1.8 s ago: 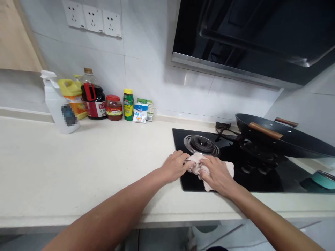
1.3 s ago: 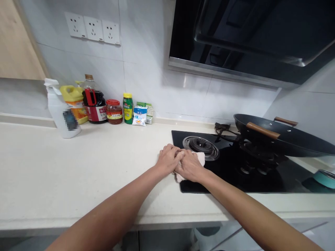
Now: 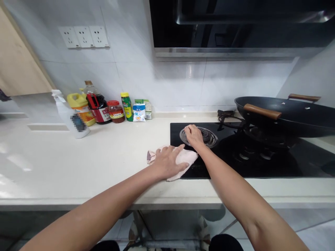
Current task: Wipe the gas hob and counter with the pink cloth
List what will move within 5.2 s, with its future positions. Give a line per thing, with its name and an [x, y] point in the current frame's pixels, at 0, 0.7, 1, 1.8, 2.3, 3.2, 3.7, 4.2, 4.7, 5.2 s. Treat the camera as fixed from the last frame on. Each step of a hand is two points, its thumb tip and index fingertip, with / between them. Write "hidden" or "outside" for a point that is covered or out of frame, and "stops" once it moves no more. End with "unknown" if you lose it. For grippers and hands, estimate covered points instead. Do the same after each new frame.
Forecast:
pink cloth: [174, 162] [166, 135] [165, 137] [164, 155] [164, 134] [160, 160] [158, 141] [157, 131] [150, 150] [136, 153]
left hand: [188, 164]/[184, 150] [179, 132]/[175, 130] [179, 134]/[174, 132] [173, 155]/[172, 148] [174, 132]/[170, 129] [168, 161]/[168, 154] [168, 141]/[166, 137] [166, 130]/[162, 128] [159, 150]/[158, 146] [145, 152]/[144, 147]
right hand: [186, 127]/[183, 132] [179, 134]/[179, 134] [181, 131]/[180, 133] [177, 134]/[176, 138] [176, 134]/[175, 137] [178, 135]/[177, 139] [174, 138]/[173, 138] [174, 138]/[173, 139] [175, 138]/[174, 140] [174, 140]/[172, 142]

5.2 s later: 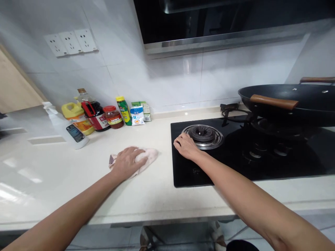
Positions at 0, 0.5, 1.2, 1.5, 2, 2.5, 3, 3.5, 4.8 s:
pink cloth: [136, 160] [133, 140] [155, 154] [159, 163] [158, 155] [156, 160] [155, 170] [165, 168] hidden
left hand: [145, 158]/[144, 153] [144, 136]/[140, 134] [166, 156]/[164, 150] [172, 163]/[170, 156] [172, 149]/[169, 146] [162, 148]/[162, 136] [166, 142]/[168, 141] [161, 139]/[163, 140] [171, 149]/[170, 144]
right hand: [175, 142]/[174, 145] [174, 143]/[173, 145] [177, 135]/[176, 140] [177, 135]/[176, 140] [174, 139]/[175, 145] [165, 156]/[163, 148] [163, 174]/[156, 158] [168, 169]/[166, 159] unknown

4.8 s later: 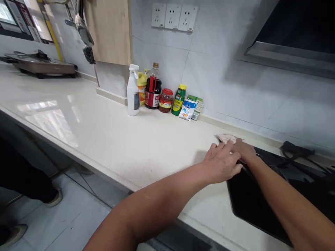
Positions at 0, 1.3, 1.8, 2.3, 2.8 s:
pink cloth: hidden [250, 174] [230, 155] [240, 150] [245, 157]
left hand: [242, 165]/[237, 158] [241, 187]/[237, 181] stops

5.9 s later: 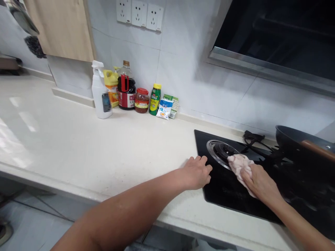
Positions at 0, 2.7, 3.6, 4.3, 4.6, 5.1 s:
pink cloth: [242, 169] [257, 164] [223, 186] [273, 200] [291, 212] [310, 208]
left hand: [210, 175]/[208, 173] [220, 179]/[215, 170] [217, 167]/[211, 166] [215, 171]/[210, 167] [214, 173]/[210, 167] [215, 175]/[211, 167]
right hand: [243, 171]/[246, 175] [252, 161]/[257, 159] [226, 193]/[224, 178] [278, 205]/[274, 196] [301, 224]/[294, 217] [323, 210]/[318, 207]

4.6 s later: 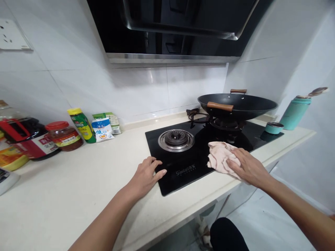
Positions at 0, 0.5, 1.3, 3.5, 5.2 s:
pink cloth: [224, 158] [233, 146] [227, 147] hidden [248, 138]
left hand: [164, 170]/[162, 165] [165, 171]/[163, 165] [164, 172]/[162, 165] [164, 172]/[163, 164] [160, 165]/[158, 159]
right hand: [229, 162]/[226, 160] [237, 143]/[236, 143] [229, 148]/[229, 148] unknown

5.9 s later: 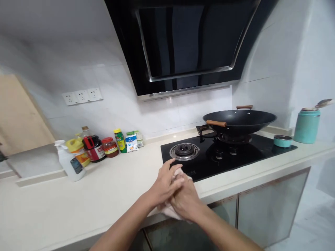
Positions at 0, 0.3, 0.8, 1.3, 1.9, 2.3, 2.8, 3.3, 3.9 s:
pink cloth: [173, 195] [177, 208] [216, 200] [172, 216] [114, 204] [113, 212] [119, 195] [147, 199] [115, 191]
left hand: [181, 180]/[182, 167] [177, 199]/[173, 180] [227, 197]/[218, 181] [173, 203]/[169, 193] [113, 192]/[109, 185] [122, 210]/[117, 195] [131, 185]/[123, 182] [156, 199]/[153, 185] [125, 182]/[116, 179]
right hand: [166, 196]/[164, 181] [194, 169]/[188, 166] [211, 166]/[208, 166] [209, 171]/[207, 170] [208, 172]/[206, 171] [209, 172]/[207, 171] [209, 171]/[208, 171] [209, 174]/[208, 170] [207, 176]/[206, 172]

